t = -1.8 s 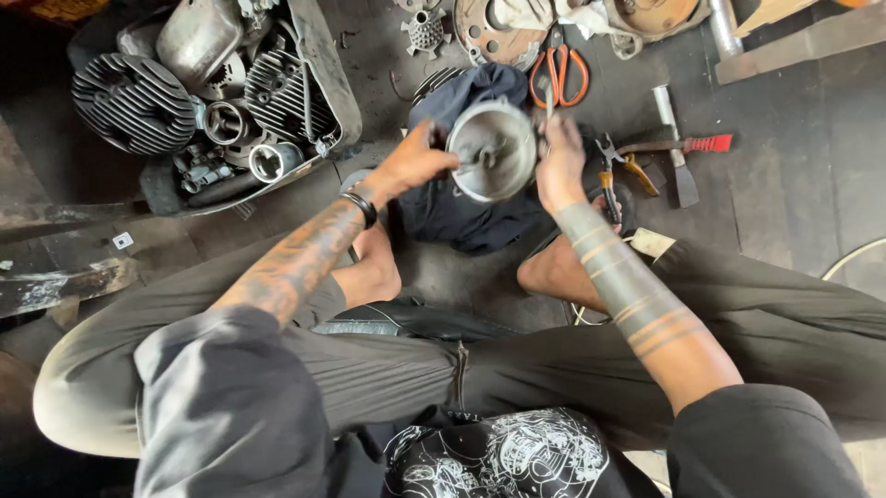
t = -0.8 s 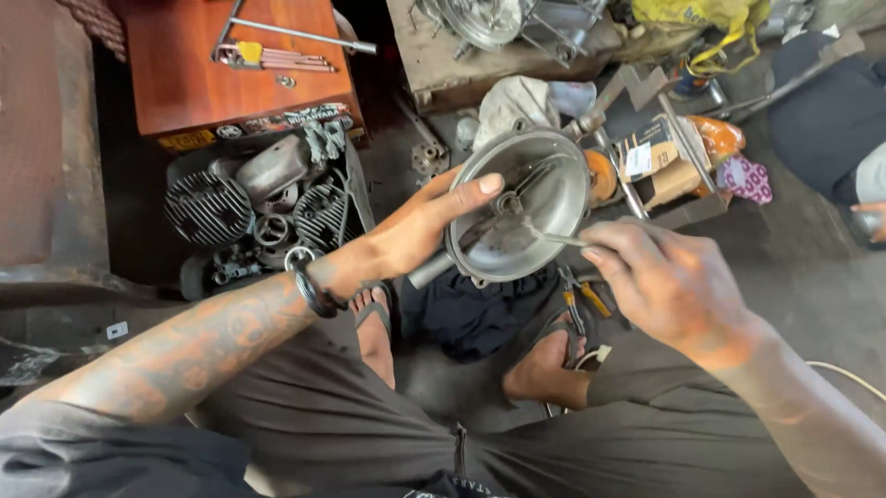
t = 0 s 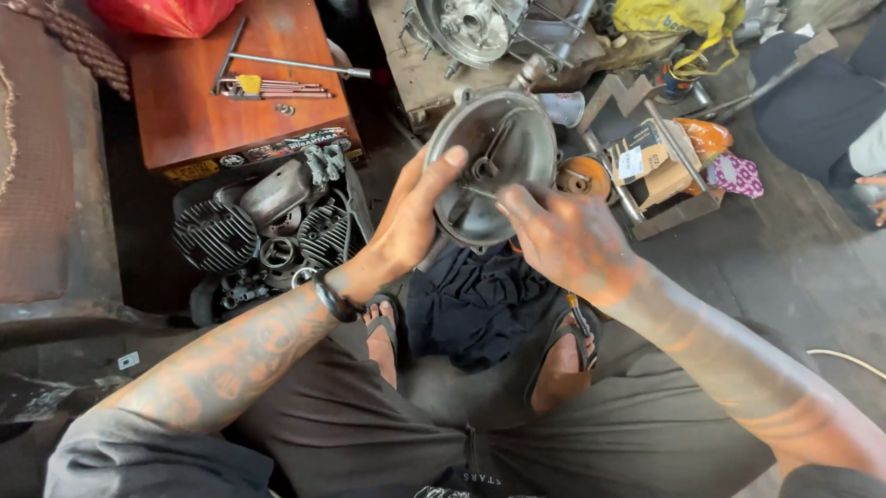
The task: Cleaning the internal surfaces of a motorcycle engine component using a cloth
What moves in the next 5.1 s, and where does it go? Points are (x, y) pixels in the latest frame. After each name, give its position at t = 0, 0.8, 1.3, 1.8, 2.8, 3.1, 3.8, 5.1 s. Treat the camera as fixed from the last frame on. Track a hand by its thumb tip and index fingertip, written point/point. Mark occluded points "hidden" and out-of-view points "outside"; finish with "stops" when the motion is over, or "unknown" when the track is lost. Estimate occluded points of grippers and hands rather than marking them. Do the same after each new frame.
round aluminium engine cover: (493, 167) (500, 208) (494, 225) (483, 219) (487, 220) (485, 214) (492, 215) (494, 220)
small thin wire brush: (487, 195) (505, 223) (493, 253) (514, 225) (485, 265) (504, 231) (502, 226) (500, 224)
left hand: (490, 129)/(479, 111) (473, 155)/(506, 208) (470, 163)/(488, 228) (464, 164)/(486, 245) (465, 168)/(477, 244) (463, 167)/(479, 242) (461, 168)/(502, 194) (464, 178)/(500, 221)
right hand: (505, 203)/(508, 198) (531, 224)/(540, 231) (518, 258)/(514, 254) (550, 214)/(528, 225) (522, 259)/(495, 257) (544, 231)/(512, 228) (525, 223)/(513, 219) (536, 217)/(511, 227)

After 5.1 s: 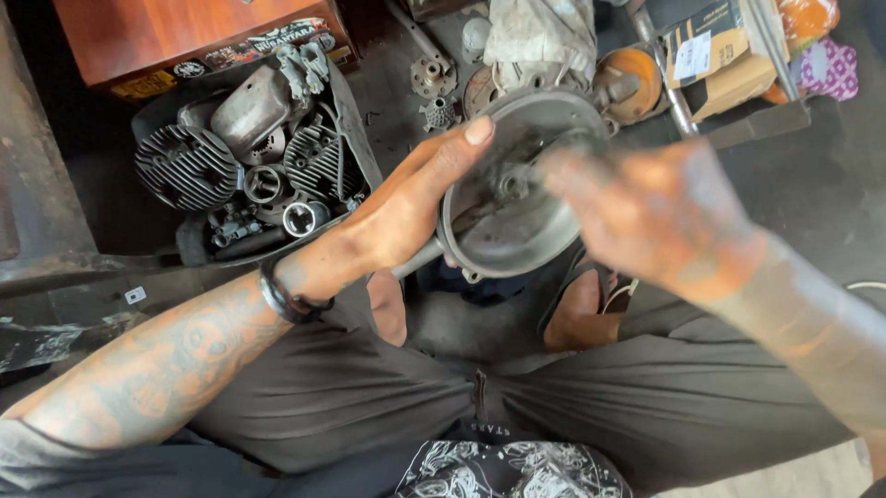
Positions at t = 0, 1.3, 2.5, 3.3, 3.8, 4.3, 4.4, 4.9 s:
round aluminium engine cover: (525, 183) (571, 132) (565, 174) (559, 222) (550, 214) (552, 220) (552, 221) (544, 223)
small thin wire brush: (530, 173) (683, 97) (576, 230) (552, 213) (555, 182) (574, 157) (541, 188) (535, 201)
left hand: (484, 124)/(532, 176) (447, 171)/(504, 99) (489, 212)/(523, 170) (498, 235)/(536, 191) (482, 224)/(498, 163) (491, 230)/(529, 180) (486, 227)/(510, 204) (476, 229)/(502, 200)
right hand: (581, 164)/(545, 178) (695, 125)/(709, 150) (588, 231)/(615, 230) (567, 214)/(595, 217) (570, 180)/(590, 196) (578, 155)/(612, 176) (552, 194)/(583, 198) (546, 211)/(582, 210)

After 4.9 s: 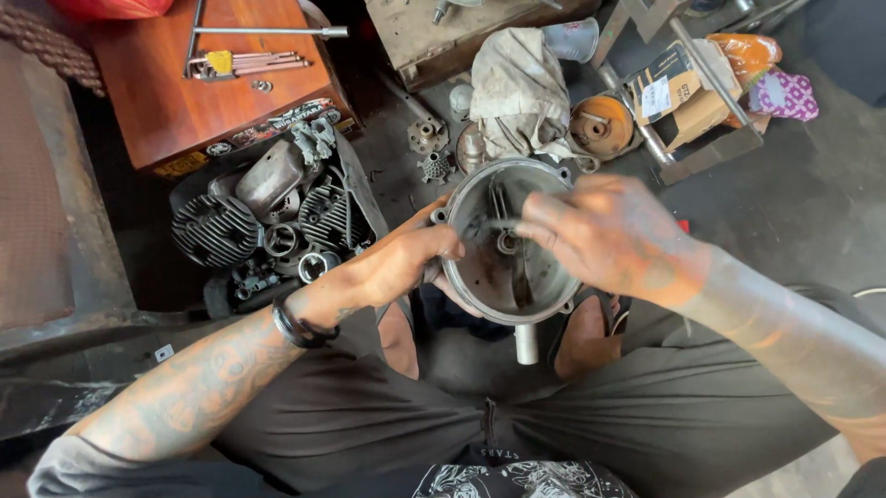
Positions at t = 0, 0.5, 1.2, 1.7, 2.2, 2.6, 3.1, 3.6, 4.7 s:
round aluminium engine cover: (514, 241) (511, 251) (502, 256) (494, 255) (490, 244) (494, 250) (475, 247) (478, 250) (465, 249)
small thin wire brush: (507, 224) (513, 213) (504, 256) (499, 241) (487, 257) (500, 238) (481, 250) (495, 203) (485, 219)
left hand: (455, 250)/(478, 226) (462, 261)/(490, 206) (462, 263)/(494, 219) (451, 257)/(486, 226) (474, 267)/(481, 200) (462, 258)/(477, 216) (429, 250)/(453, 224) (437, 252)/(461, 232) (417, 251)/(445, 227)
right hand: (517, 231)/(547, 228) (525, 213)/(533, 215) (518, 263)/(546, 259) (504, 248)/(532, 249) (504, 263)/(495, 249) (517, 231)/(503, 230) (484, 256)/(496, 241) (513, 193)/(508, 191) (496, 231)/(496, 228)

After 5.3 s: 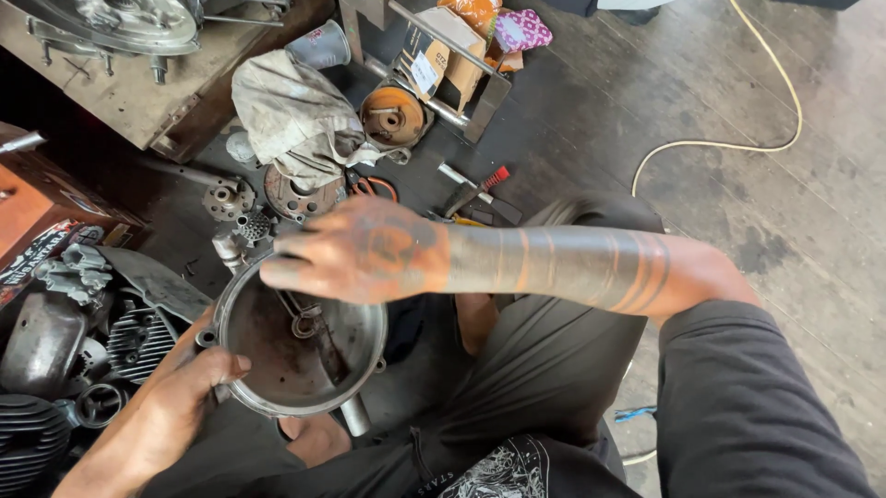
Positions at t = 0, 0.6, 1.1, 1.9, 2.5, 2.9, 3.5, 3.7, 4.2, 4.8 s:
round aluminium engine cover: (300, 331) (291, 321) (299, 323) (279, 324) (280, 330) (276, 336) (277, 323) (287, 313) (259, 321) (275, 327)
small thin wire brush: hidden hidden hidden hidden hidden hidden hidden (278, 275) (293, 309) hidden
left hand: (244, 359)/(266, 335) (237, 348)/(267, 310) (238, 343)/(265, 313) (219, 316)/(259, 283) (211, 294)/(259, 289) (207, 293)/(256, 283) (205, 289)/(245, 268) (204, 282)/(248, 241) (156, 280)/(230, 244) (186, 270)/(238, 251)
right hand: (288, 260)/(279, 266) (303, 327)/(295, 330) (283, 270)/(296, 266) (291, 358)/(298, 359) (279, 302)/(296, 304) (291, 334)/(294, 351) (303, 331)/(283, 339) (293, 248)/(296, 269) (311, 300)/(304, 307) (304, 279)/(316, 284)

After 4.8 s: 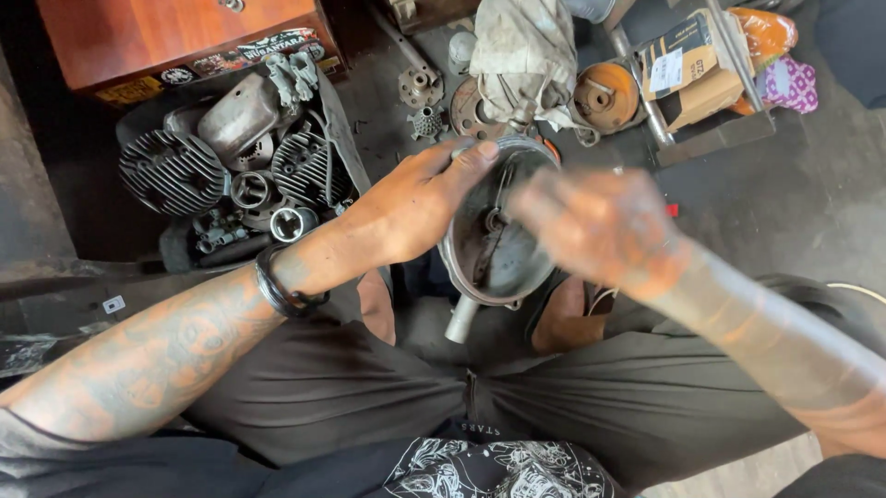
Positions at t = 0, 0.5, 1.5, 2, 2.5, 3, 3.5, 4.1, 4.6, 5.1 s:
round aluminium engine cover: (501, 221) (500, 223) (519, 214) (515, 213) (527, 220) (521, 218) (511, 219) (514, 220) (517, 226) (511, 227)
small thin wire brush: hidden hidden (537, 152) (521, 208) (540, 170) (542, 175) (520, 197) (549, 152) (547, 159) (535, 175)
left hand: (508, 127)/(494, 138) (500, 140)/(490, 145) (488, 133)/(474, 138) (496, 155)/(501, 145) (509, 167)/(520, 144) (503, 163)/(509, 139) (489, 145)/(480, 130) (488, 151)/(475, 126) (494, 153)/(489, 132) (500, 149)/(504, 140)
right hand: (529, 196)/(530, 206) (524, 204)/(524, 214) (553, 159)/(561, 160) (544, 208)/(541, 197) (579, 162)/(572, 176) (553, 169)/(567, 189) (544, 189)/(548, 208) (543, 148)/(581, 162) (556, 151)/(587, 164) (554, 191)/(560, 179)

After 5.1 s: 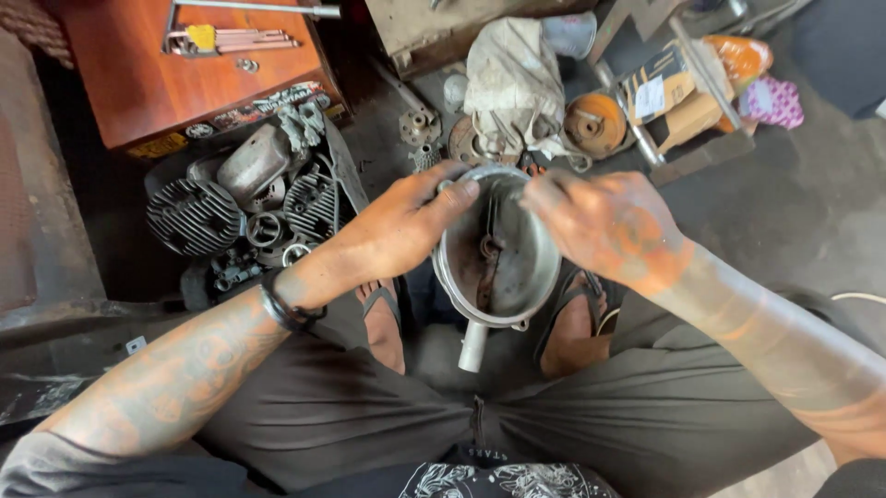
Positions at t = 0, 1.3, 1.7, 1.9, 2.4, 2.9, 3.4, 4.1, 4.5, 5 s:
round aluminium engine cover: (496, 246) (490, 233) (493, 233) (496, 233) (499, 235) (492, 234) (491, 239) (493, 205) (488, 191) (494, 200)
small thin wire brush: (516, 198) (494, 230) (502, 219) (499, 226) (522, 183) (505, 208) (491, 239) (532, 132) (558, 136) (515, 212)
left hand: (477, 175)/(485, 168) (460, 161)/(455, 151) (464, 169)/(473, 160) (462, 179)/(476, 166) (472, 184)/(478, 165) (464, 183)/(458, 161) (465, 187)/(467, 168) (455, 153)/(479, 136) (445, 139)/(468, 126) (453, 153)/(476, 124)
right hand: (534, 211)/(540, 200) (508, 235)/(515, 233) (535, 213)/(524, 208) (535, 223)/(521, 222) (534, 181)/(562, 195) (508, 208)/(537, 216) (500, 238)/(526, 242) (555, 212)/(545, 221) (575, 177)/(563, 186) (553, 212)/(529, 217)

